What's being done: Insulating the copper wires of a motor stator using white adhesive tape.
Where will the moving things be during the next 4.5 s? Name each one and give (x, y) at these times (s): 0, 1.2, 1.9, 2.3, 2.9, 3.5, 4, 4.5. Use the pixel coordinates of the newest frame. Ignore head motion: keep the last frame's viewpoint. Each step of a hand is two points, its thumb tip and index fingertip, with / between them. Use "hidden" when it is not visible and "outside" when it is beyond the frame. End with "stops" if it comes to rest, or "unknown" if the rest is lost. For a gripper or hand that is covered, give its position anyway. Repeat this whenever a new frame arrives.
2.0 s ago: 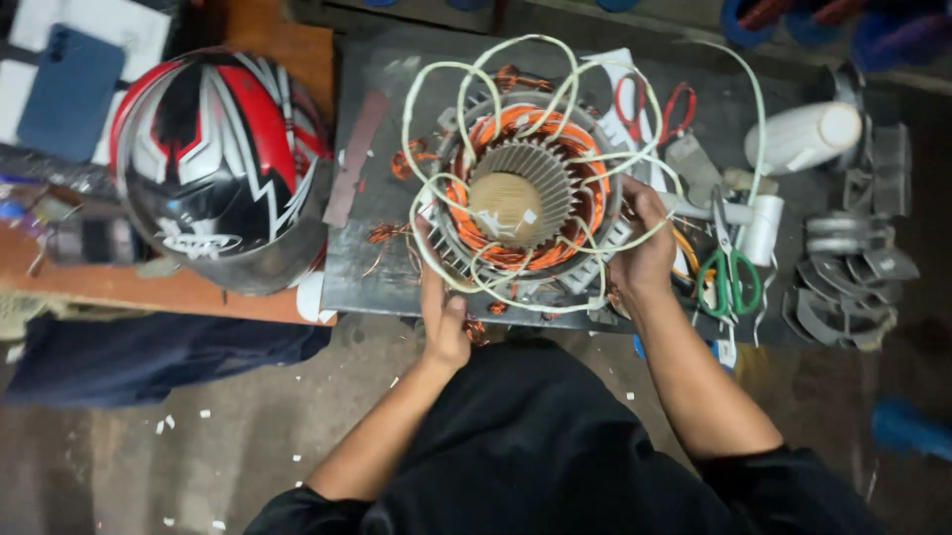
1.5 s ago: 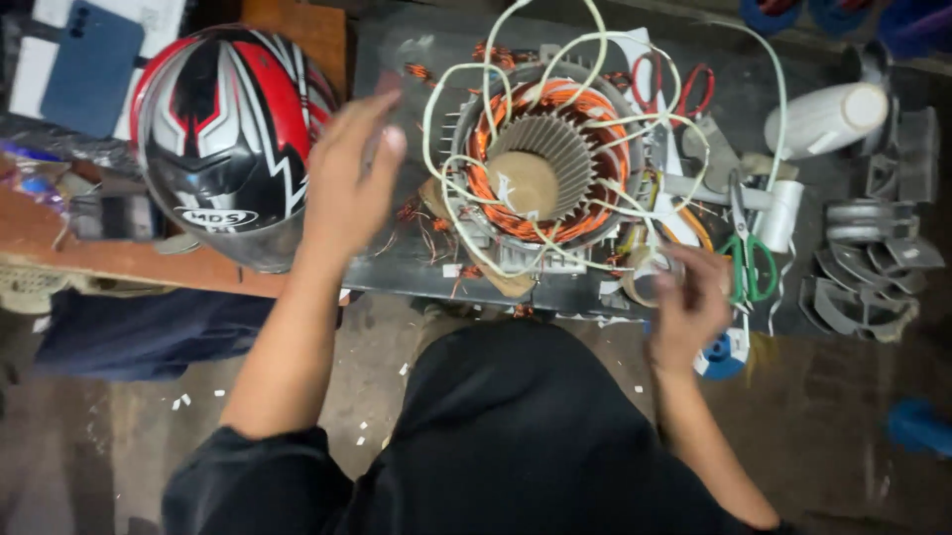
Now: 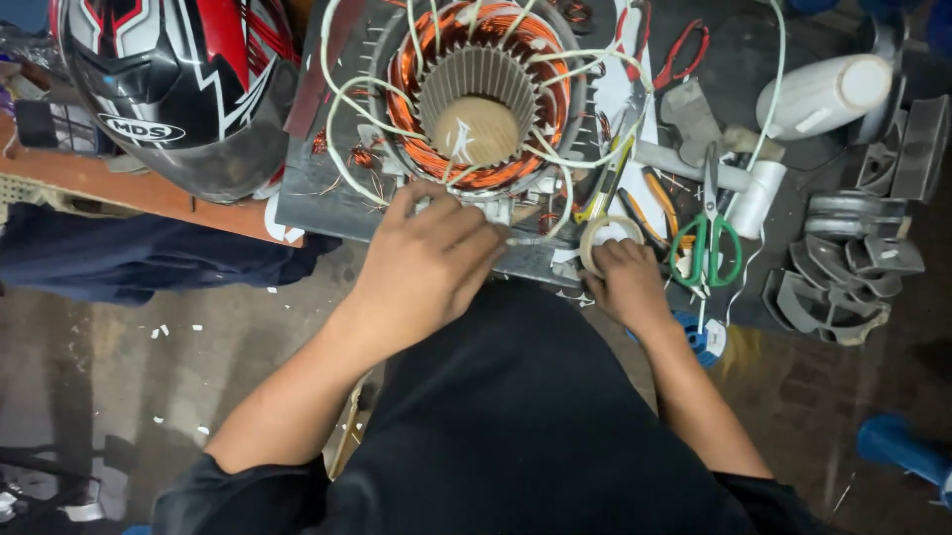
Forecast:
roll of white adhesive tape: (610, 245) (520, 225) (496, 168) (481, 80) (457, 108) (536, 170) (491, 193) (502, 194)
left hand: (504, 239)/(496, 241) (488, 160)/(491, 166) (470, 107)/(470, 115) (479, 149)/(493, 145) (459, 166)/(473, 142) (451, 161)/(441, 160) (466, 170)/(471, 150) (487, 154)/(475, 140)
right hand: (584, 274)/(596, 264) (533, 253)/(496, 263) (497, 198)/(476, 194) (512, 177)/(517, 170) (559, 100)/(570, 90) (519, 275)/(613, 150) (471, 245)/(506, 208) (490, 66)/(525, 57)

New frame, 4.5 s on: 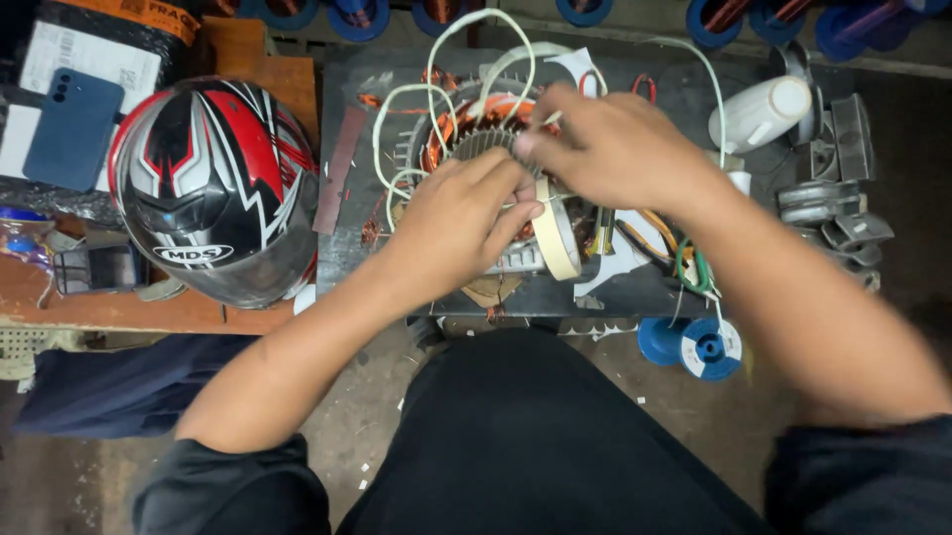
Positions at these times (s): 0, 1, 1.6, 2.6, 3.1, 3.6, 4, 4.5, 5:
roll of white adhesive tape: (555, 235) (538, 139) (557, 230) (591, 137) (583, 243) (546, 237) (562, 131) (567, 288) (574, 322)
left hand: (535, 207)/(522, 198) (538, 207)/(516, 204) (537, 208)/(532, 203) (539, 185)/(529, 175) (541, 190)/(536, 187) (534, 184)/(516, 200) (539, 199)/(511, 213) (561, 265)/(555, 256) (547, 295)/(544, 294)
right hand: (521, 141)/(540, 129) (563, 208)/(595, 103) (578, 262)/(589, 213) (582, 216)/(639, 154) (612, 310)/(594, 191) (513, 164)/(517, 185) (578, 189)/(591, 94) (584, 275)/(573, 246) (573, 304)/(565, 285)

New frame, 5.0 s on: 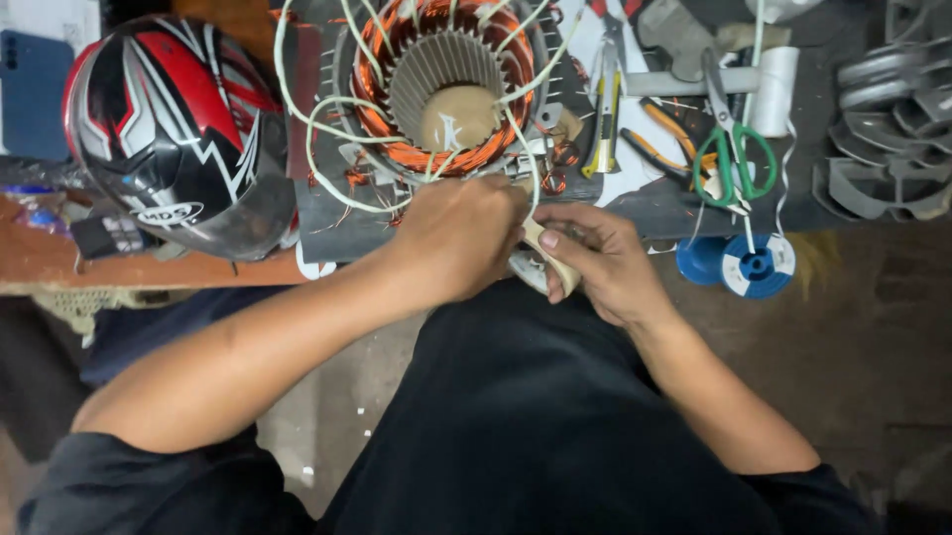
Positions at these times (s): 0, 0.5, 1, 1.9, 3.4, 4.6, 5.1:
roll of white adhesive tape: (544, 259) (554, 254) (562, 228) (617, 200) stops
left hand: (510, 230)/(508, 230) (539, 217)/(528, 217) (543, 204)/(534, 205) (508, 172)/(502, 182) (525, 194)/(476, 162) (464, 157)/(458, 181) (439, 168)/(442, 170)
right hand: (542, 238)/(536, 217) (550, 227)/(541, 204) (544, 257)/(544, 256) (506, 154)/(504, 144) (489, 155)/(478, 145) (482, 154)/(495, 167) (476, 153)/(483, 166)

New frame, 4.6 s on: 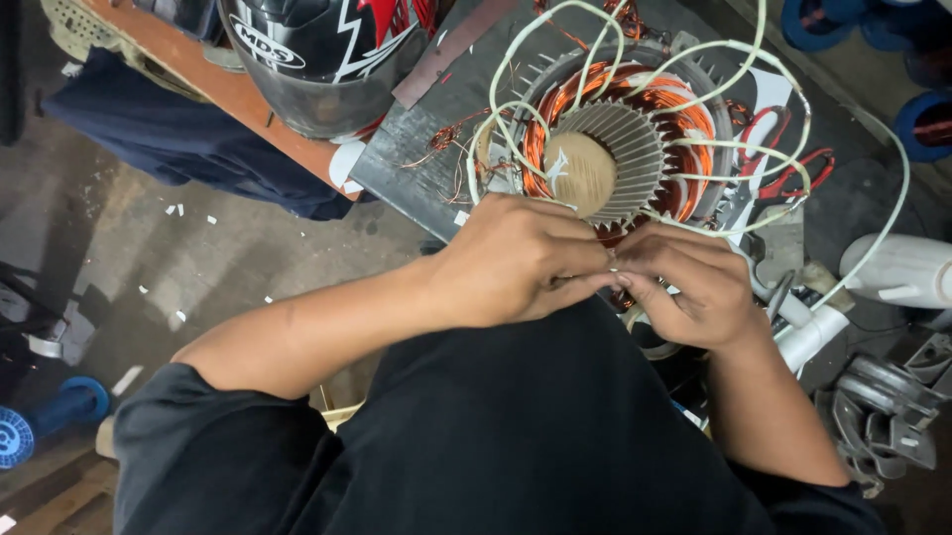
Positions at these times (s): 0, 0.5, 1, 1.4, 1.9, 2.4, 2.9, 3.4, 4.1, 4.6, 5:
motor stator with copper windings: (617, 153) (617, 153) (617, 153) (617, 153) (617, 153) (617, 153) (594, 165) (605, 176) (618, 193) stops
left hand: (619, 274)/(592, 280) (591, 264)/(588, 262) (594, 271)/(583, 268) (594, 303)/(598, 258) (567, 292)/(552, 283) (368, 170)/(369, 146) (460, 218)/(476, 142) (501, 83)/(538, 76) (586, 329)/(581, 318) (551, 344)/(552, 326) (534, 336)/(540, 316)
right hand: (619, 266)/(616, 277) (616, 262)/(609, 272) (615, 263)/(603, 269) (612, 269)/(611, 269) (595, 300)/(601, 291) (756, 285)/(763, 274) (711, 203)/(717, 178) (636, 285)/(669, 278) (665, 330)/(642, 320) (675, 325)/(674, 310) (726, 347)/(737, 337)

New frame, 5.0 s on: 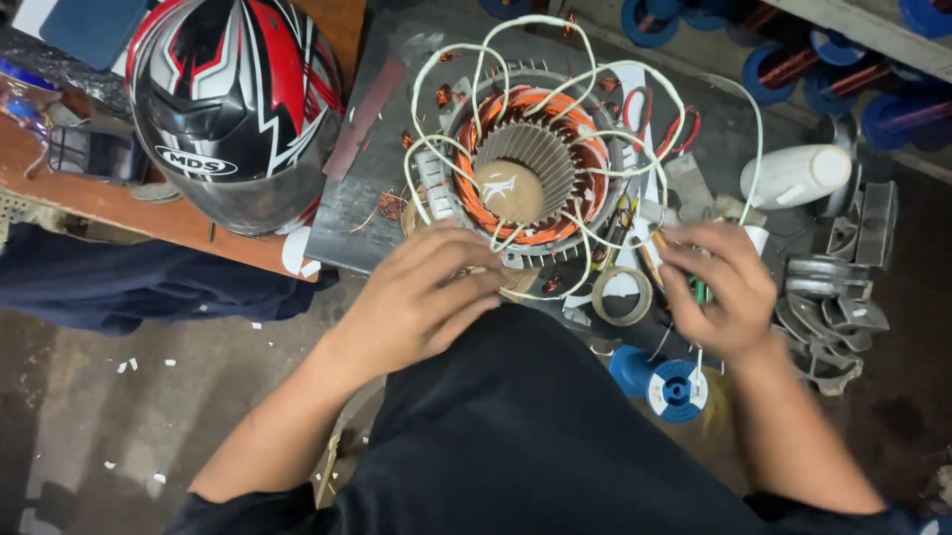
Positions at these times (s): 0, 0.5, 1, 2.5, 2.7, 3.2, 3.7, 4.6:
roll of white adhesive tape: (622, 296) (625, 292) (556, 325) (560, 215) (554, 223) (558, 110) (609, 155) (550, 240)
left hand: (500, 300)/(499, 282) (518, 309)/(517, 277) (544, 289)/(551, 283) (559, 154)/(558, 162) (560, 175)/(558, 161) (536, 161)/(531, 162) (550, 168)/(545, 160) (568, 198)/(564, 186)
right hand: (662, 264)/(666, 252) (606, 323)/(616, 316) (577, 346)/(548, 349) (573, 250)/(594, 216) (616, 146)/(608, 117) (554, 116)/(578, 68) (598, 221)/(687, 155) (569, 153)/(557, 155)

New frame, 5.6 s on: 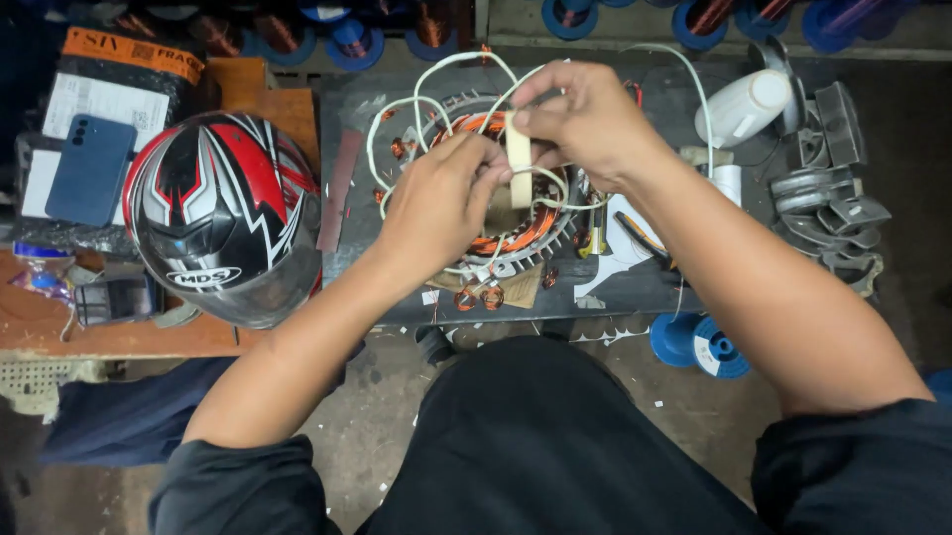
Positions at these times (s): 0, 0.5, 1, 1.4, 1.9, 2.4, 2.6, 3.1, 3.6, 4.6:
roll of white adhesive tape: (519, 159) (553, 115) (545, 221) (532, 211) (536, 143) (559, 237) (545, 251) (528, 241) (562, 128) (567, 332)
left hand: (500, 170)/(497, 173) (522, 182)/(515, 190) (529, 159)/(519, 182) (531, 178)/(513, 180) (535, 183)/(516, 187) (526, 188)/(522, 193) (520, 198)/(525, 205) (507, 193)/(522, 205) (523, 194)/(514, 188) (548, 300)/(554, 305)
right hand: (511, 115)/(516, 108) (568, 138)/(607, 86) (544, 239)/(537, 212) (528, 138)/(524, 151) (539, 125)/(545, 91) (550, 296)/(547, 275) (639, 260)/(586, 245) (532, 258)/(536, 176) (579, 197)/(608, 95) (569, 326)/(560, 288)

